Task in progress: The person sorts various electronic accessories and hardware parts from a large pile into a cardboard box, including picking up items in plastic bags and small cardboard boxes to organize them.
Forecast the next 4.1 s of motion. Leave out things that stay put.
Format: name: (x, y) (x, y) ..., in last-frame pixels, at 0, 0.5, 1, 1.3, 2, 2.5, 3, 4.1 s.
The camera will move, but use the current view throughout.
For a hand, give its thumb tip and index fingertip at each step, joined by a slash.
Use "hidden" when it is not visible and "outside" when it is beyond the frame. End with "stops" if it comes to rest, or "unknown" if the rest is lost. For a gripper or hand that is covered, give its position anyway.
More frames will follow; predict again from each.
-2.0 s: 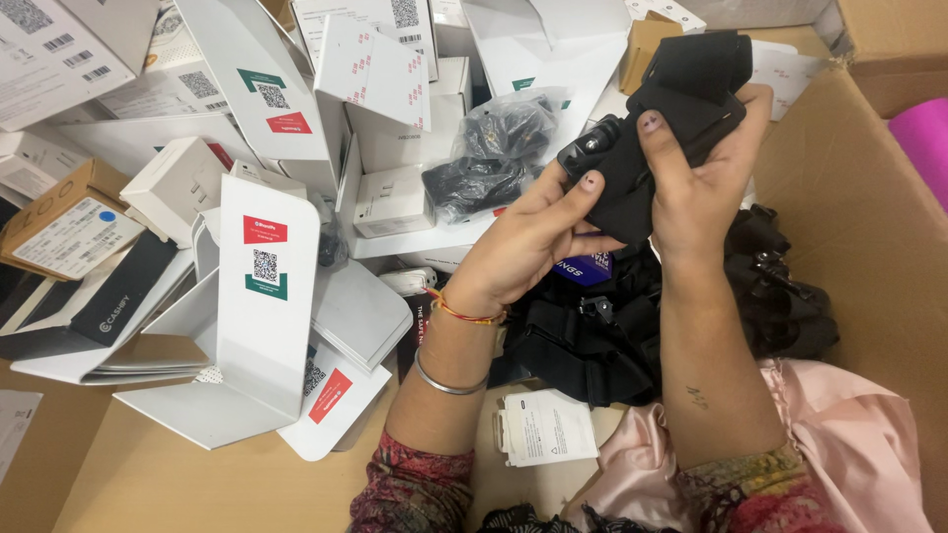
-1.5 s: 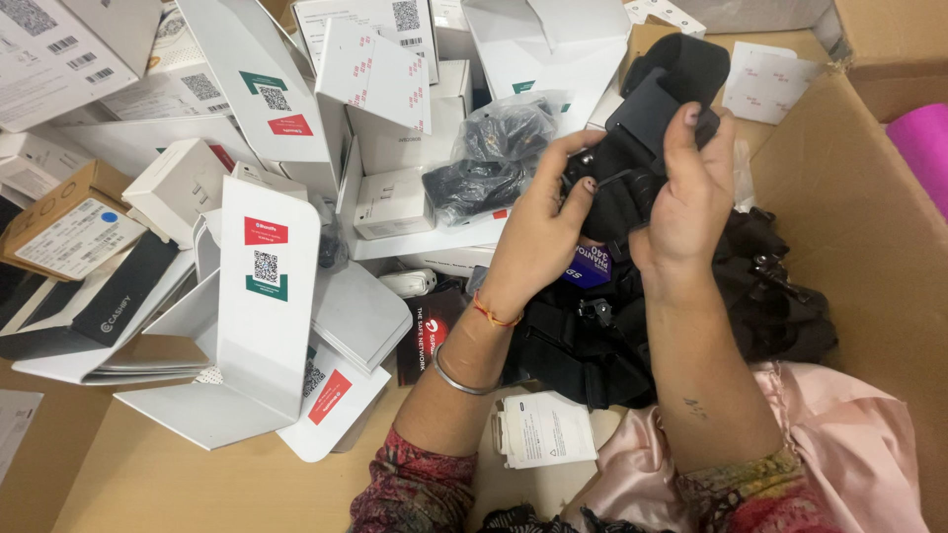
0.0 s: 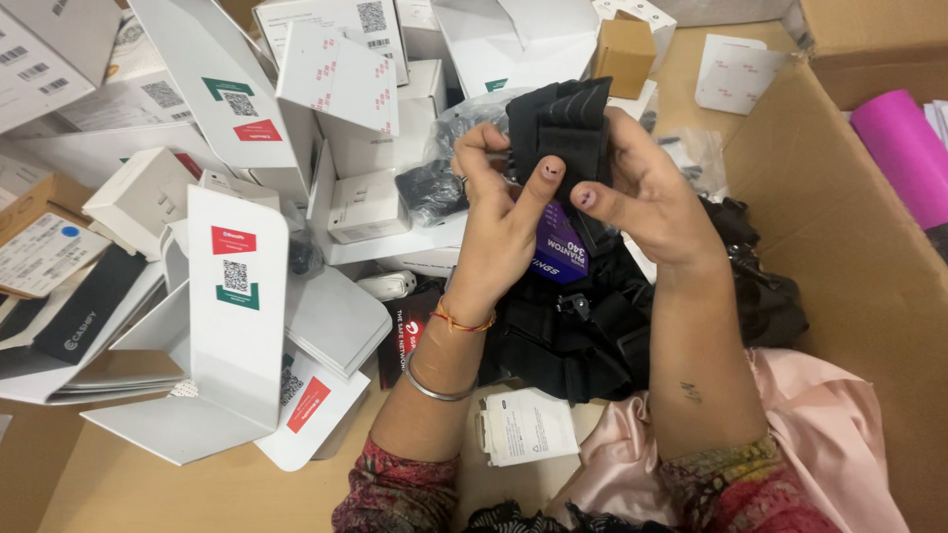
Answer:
black wrist strap camera mount: (560, 141) (718, 77) outside outside outside outside stops
black phone clamp: hidden hidden (606, 209) (606, 209) (606, 209) hidden hidden (551, 179)
left hand: (553, 165)/(509, 136) (690, 95)/(654, 87) outside outside outside (792, 100)/(792, 70) (500, 127)/(500, 101) (560, 214)/(573, 168)
right hand: (578, 198)/(565, 117) (731, 85)/(752, 36) outside outside outside (853, 184)/(878, 140) (538, 273)/(531, 199) (577, 166)/(566, 143)

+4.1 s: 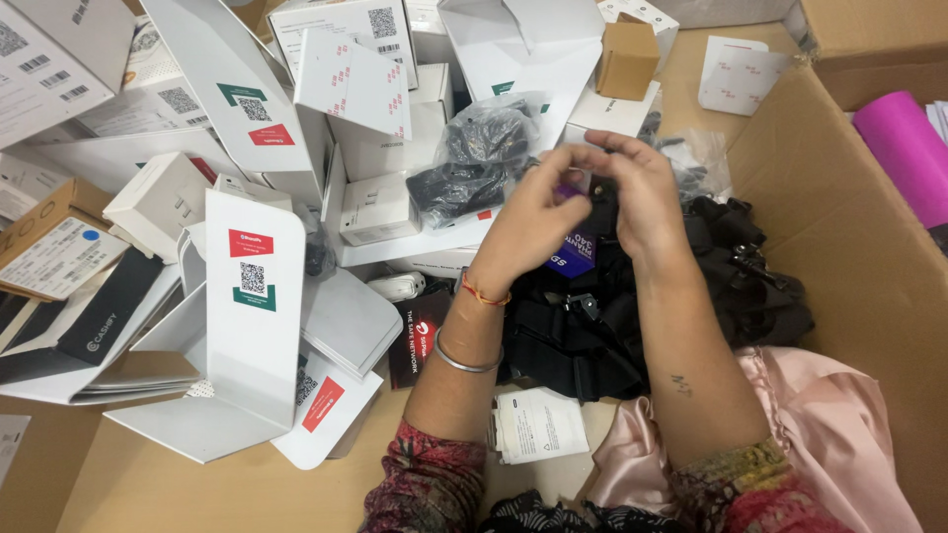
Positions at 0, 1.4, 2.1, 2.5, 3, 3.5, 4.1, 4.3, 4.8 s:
black phone clamp: (581, 170) (500, 168) (510, 169) (520, 164) (599, 182) (671, 112) outside outside (938, 232)
left hand: (591, 205)/(605, 159) (454, 152)/(478, 159) (461, 154)/(485, 166) (467, 148)/(495, 149) (591, 193)/(589, 155) (692, 141)/(658, 106) outside outside (921, 122)/(932, 111)
right hand: (603, 158)/(590, 136) (551, 166)/(557, 151) (574, 148)/(570, 174) (577, 163)/(562, 171) (657, 158)/(636, 152) (714, 138)/(727, 114) outside outside (925, 117)/outside

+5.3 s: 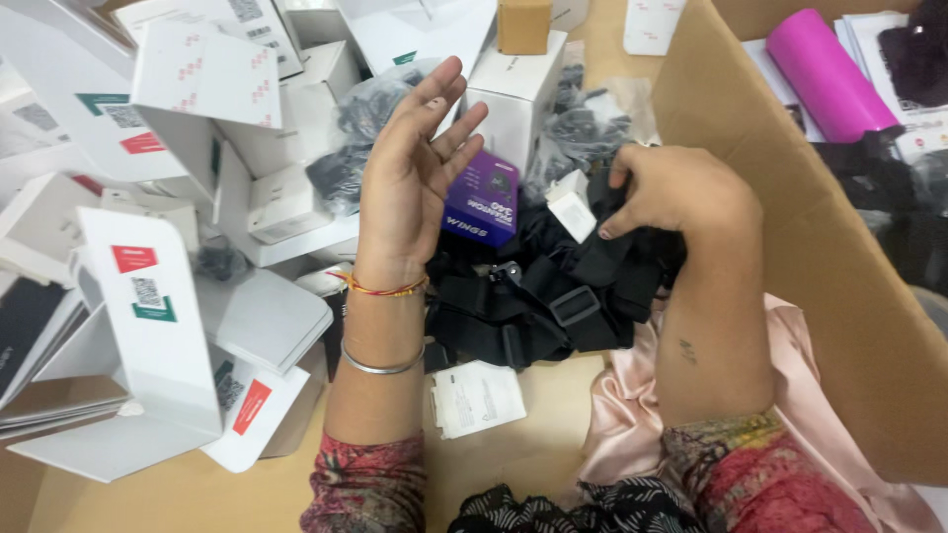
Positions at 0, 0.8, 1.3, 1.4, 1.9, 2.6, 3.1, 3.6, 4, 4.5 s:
black strap mount with thumbscrew: (615, 215) (455, 115) (462, 120) (467, 121) (453, 139) (493, 143) (440, 135) (437, 135) (448, 139) (454, 151)
left hand: (432, 106)/(452, 61) (478, 169)/(476, 112) (431, 128)/(469, 120) (454, 138)/(478, 120) (408, 135)/(396, 109) (454, 165)/(443, 127) (422, 150)/(438, 136) (442, 158)/(446, 137) (436, 161)/(444, 165) (429, 152)/(410, 139)
right hand: (609, 237)/(620, 180) (509, 75)/(528, 62) (477, 151)/(499, 100) (471, 145)/(494, 95) (498, 143)/(521, 136) (516, 124)/(493, 119) (484, 144)/(469, 142) (453, 158)/(461, 108) (454, 155)/(481, 84) (452, 144)/(452, 116)

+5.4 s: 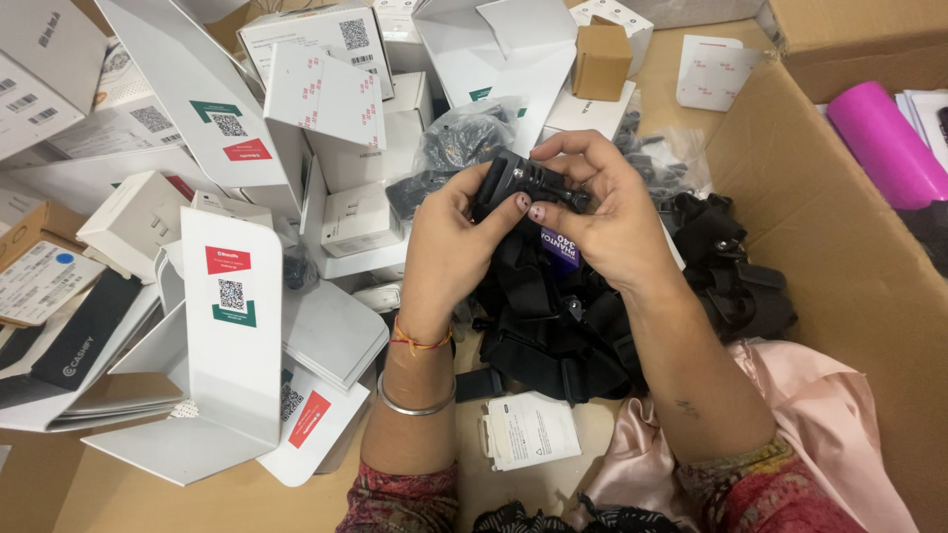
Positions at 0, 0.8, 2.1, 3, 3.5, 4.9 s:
black strap mount with thumbscrew: (526, 192) (505, 199) (523, 219) (522, 195) (579, 180) (561, 211)
left hand: (524, 200)/(513, 174) (501, 193)/(502, 164) (538, 226)/(533, 196) (553, 223)/(498, 141) (539, 219)/(530, 191) (560, 228)/(553, 166)
right hand: (528, 211)/(537, 156) (513, 218)/(504, 197) (533, 250)/(550, 193) (542, 231)/(554, 168) (618, 195)/(622, 101) (566, 247)/(561, 169)

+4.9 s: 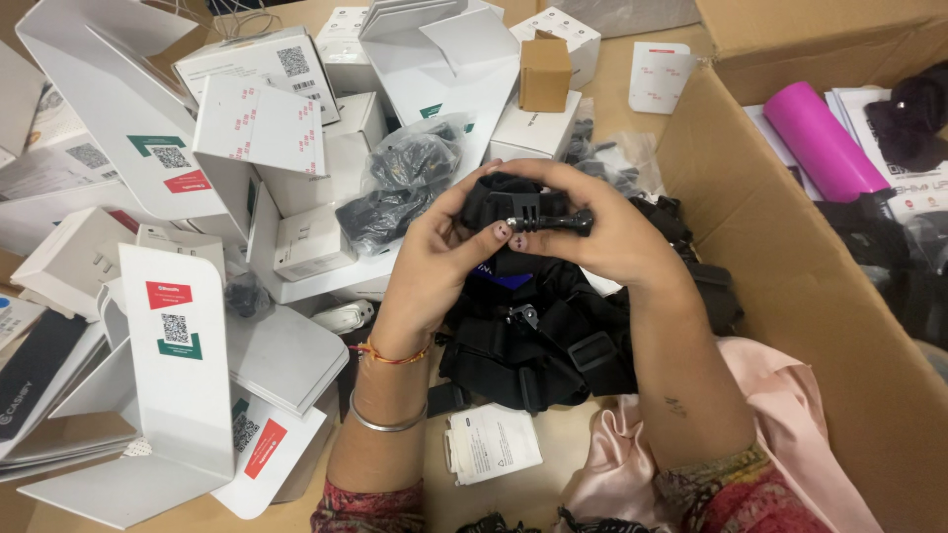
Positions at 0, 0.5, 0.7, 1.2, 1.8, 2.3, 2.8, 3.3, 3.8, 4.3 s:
black strap mount with thumbscrew: (518, 210) (565, 166) (638, 109) (902, 103) (862, 164) stops
small white product box: (600, 280) (600, 280) (600, 280) (600, 280) (600, 280) (600, 280) (601, 252) (501, 177) (472, 200) (490, 192)
left hand: (506, 228)/(497, 167) (560, 166)/(560, 136) (641, 123)/(619, 81) (845, 165)/(825, 90) (739, 174)/(721, 94) (441, 164)/(445, 127) (414, 168)/(429, 140) (515, 228)/(473, 119) (482, 182)/(464, 142) (480, 199)/(481, 142)
right hand: (513, 247)/(502, 171) (577, 169)/(582, 132) (694, 99)/(678, 81) (908, 112)/(874, 102) (805, 98)/(838, 31) (560, 205)/(568, 161) (583, 265)/(578, 209) (537, 181)/(547, 123) (495, 213)/(510, 140) (494, 253)/(521, 148)

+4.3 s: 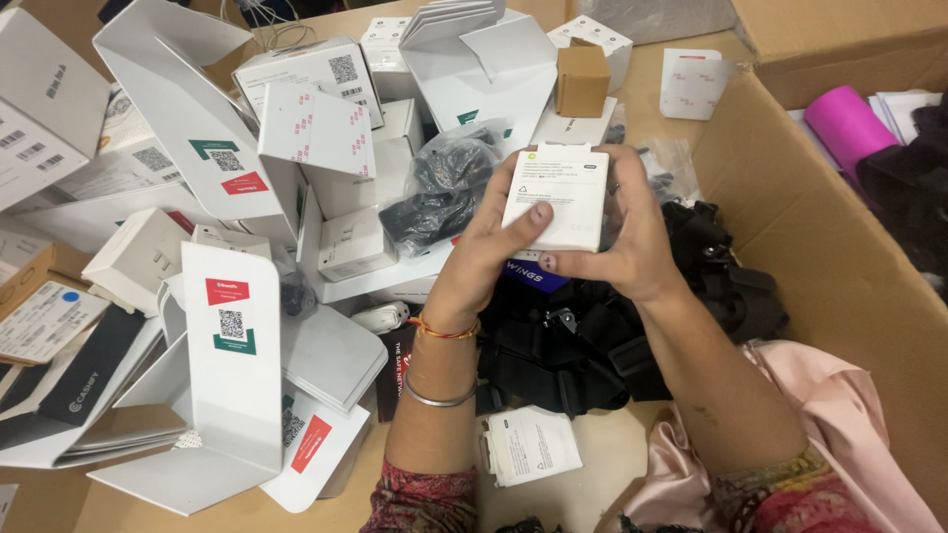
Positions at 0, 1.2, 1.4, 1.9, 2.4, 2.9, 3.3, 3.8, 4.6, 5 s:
small white product box: (557, 198) outside outside outside outside outside hidden hidden hidden hidden
small brown cardboard box: (582, 80) (582, 80) (582, 80) (582, 80) (582, 80) (582, 80) (582, 80) (582, 80) (576, 83) (606, 63)
purple Wings Phantom box: (530, 272) (530, 272) (530, 272) (530, 272) (530, 272) (530, 272) (532, 258) (529, 239) (541, 244) (540, 246)
left hand: (544, 206)/(538, 151) outside outside outside outside (761, 208)/(770, 166) (534, 229)/(534, 207) (508, 227)/(515, 212) (515, 220)/(524, 203) (528, 219)/(522, 201)
right hand: (554, 259)/(580, 157) outside outside outside outside outside (599, 279)/(622, 234) (526, 282)/(548, 217) (554, 145)/(592, 77) (584, 92)/(633, 73)

